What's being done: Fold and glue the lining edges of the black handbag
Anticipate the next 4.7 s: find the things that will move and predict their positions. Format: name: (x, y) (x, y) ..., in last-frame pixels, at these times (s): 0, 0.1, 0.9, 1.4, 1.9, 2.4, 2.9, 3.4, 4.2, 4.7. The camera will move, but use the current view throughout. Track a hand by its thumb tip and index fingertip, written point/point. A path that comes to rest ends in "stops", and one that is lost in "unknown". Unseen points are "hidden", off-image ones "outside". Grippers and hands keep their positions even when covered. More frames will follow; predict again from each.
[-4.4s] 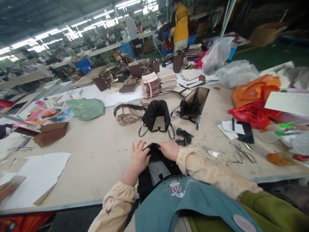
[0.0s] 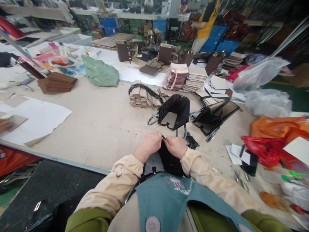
black handbag: (162, 161) (162, 161) (161, 161) (160, 161) (159, 160) (159, 162) (161, 159) (160, 160) (181, 187) (180, 184)
left hand: (161, 139)/(160, 139) (161, 139)/(160, 138) (161, 139)/(160, 139) (153, 145)/(152, 133) (148, 142)/(149, 139) (146, 141)/(147, 140) (147, 142)/(143, 146) (145, 143)/(143, 145) (168, 167)/(160, 164) (172, 166)/(163, 163)
right hand: (164, 140)/(167, 144) (164, 140)/(167, 143) (165, 139)/(165, 140) (164, 138)/(166, 140) (162, 138)/(164, 140) (161, 136)/(163, 139) (161, 134)/(164, 136) (161, 134)/(163, 135) (181, 161)/(180, 157) (182, 162)/(183, 157)

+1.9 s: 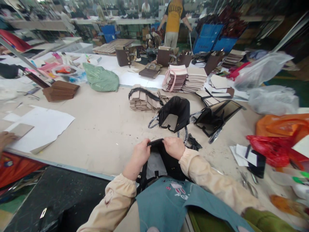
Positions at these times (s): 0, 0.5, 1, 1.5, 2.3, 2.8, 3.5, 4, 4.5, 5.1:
black handbag: (160, 164) (160, 166) (163, 163) (162, 164) (184, 191) (183, 188) (180, 171) (175, 169) (184, 195) (174, 167)
left hand: (149, 146)/(150, 143) (147, 145)/(148, 144) (148, 146)/(144, 150) (146, 147)/(144, 149) (170, 171)/(162, 168) (174, 170)/(165, 167) (169, 165)/(163, 165) (168, 172)/(164, 165) (171, 173)/(171, 171) (170, 169)/(169, 166)
right hand: (163, 141)/(166, 143) (162, 140)/(165, 142) (162, 137)/(165, 140) (161, 137)/(164, 138) (183, 164)/(182, 160) (184, 165)/(185, 160) (188, 162)/(184, 160) (186, 162)/(181, 163) (182, 165)/(182, 165) (181, 161)/(177, 163)

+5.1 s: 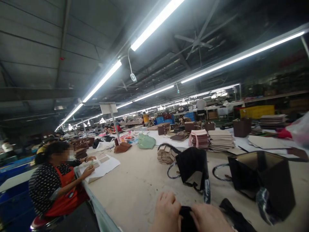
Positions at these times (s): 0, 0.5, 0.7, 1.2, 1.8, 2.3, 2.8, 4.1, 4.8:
black handbag: (187, 221) outside outside outside outside outside outside outside outside
left hand: (181, 221)/(180, 215) (177, 217)/(177, 214) (177, 218)/(177, 214) (179, 217)/(179, 218) (180, 216)/(180, 217) (178, 216)/(179, 216) (179, 216)/(182, 216) (180, 215)/(182, 220) (184, 215)/(185, 220)
right hand: (196, 212)/(195, 221) (193, 213)/(197, 220) (193, 213)/(197, 221) (193, 212)/(197, 221) (193, 212)/(198, 220) (193, 213)/(198, 221) (193, 213)/(197, 221) (193, 221)/(190, 207) (197, 215)/(194, 213)

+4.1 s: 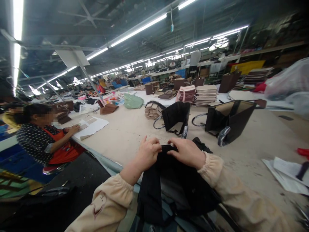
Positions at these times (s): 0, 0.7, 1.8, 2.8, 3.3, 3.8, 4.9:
black handbag: (174, 187) (177, 187) (181, 184) (181, 185) (180, 185) (181, 186) (184, 184)
right hand: (169, 151)/(168, 144) (173, 148)/(171, 147) (172, 145)/(171, 147) (175, 148)/(168, 142) (171, 149)/(169, 148) (169, 148)/(172, 149) (169, 147)/(174, 149)

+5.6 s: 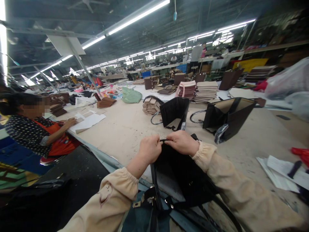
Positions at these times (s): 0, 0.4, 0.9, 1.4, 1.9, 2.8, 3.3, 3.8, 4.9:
black handbag: (180, 179) (179, 178) (178, 179) (175, 183) (172, 182) (174, 184) (175, 183) (174, 182) (177, 183)
left hand: (161, 142)/(158, 145) (161, 141)/(159, 144) (160, 143)/(158, 145) (156, 147)/(157, 149) (155, 147)/(156, 147) (159, 145)/(159, 148) (158, 144)/(158, 146) (159, 147)/(158, 146) (161, 144)/(159, 148)
right hand: (165, 142)/(171, 145) (171, 145)/(166, 140) (166, 141)/(170, 143) (165, 144)/(167, 146) (167, 143)/(169, 144) (165, 148)/(169, 144) (164, 145)/(169, 145) (164, 145)/(169, 145) (168, 144)/(169, 142)

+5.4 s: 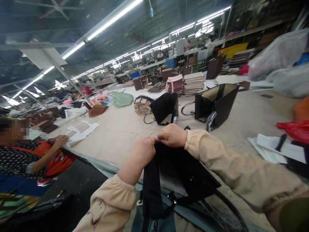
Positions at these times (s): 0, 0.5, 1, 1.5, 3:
black handbag: (175, 178) (171, 177) (175, 177) (168, 177) (167, 177)
left hand: (153, 143)/(154, 145) (152, 138)/(155, 139) (161, 144)/(157, 135) (156, 136)/(148, 145) (150, 142)/(142, 147)
right hand: (158, 140)/(163, 141) (192, 155)/(184, 137) (212, 211)/(205, 176) (210, 194)/(201, 176) (199, 190)/(192, 172)

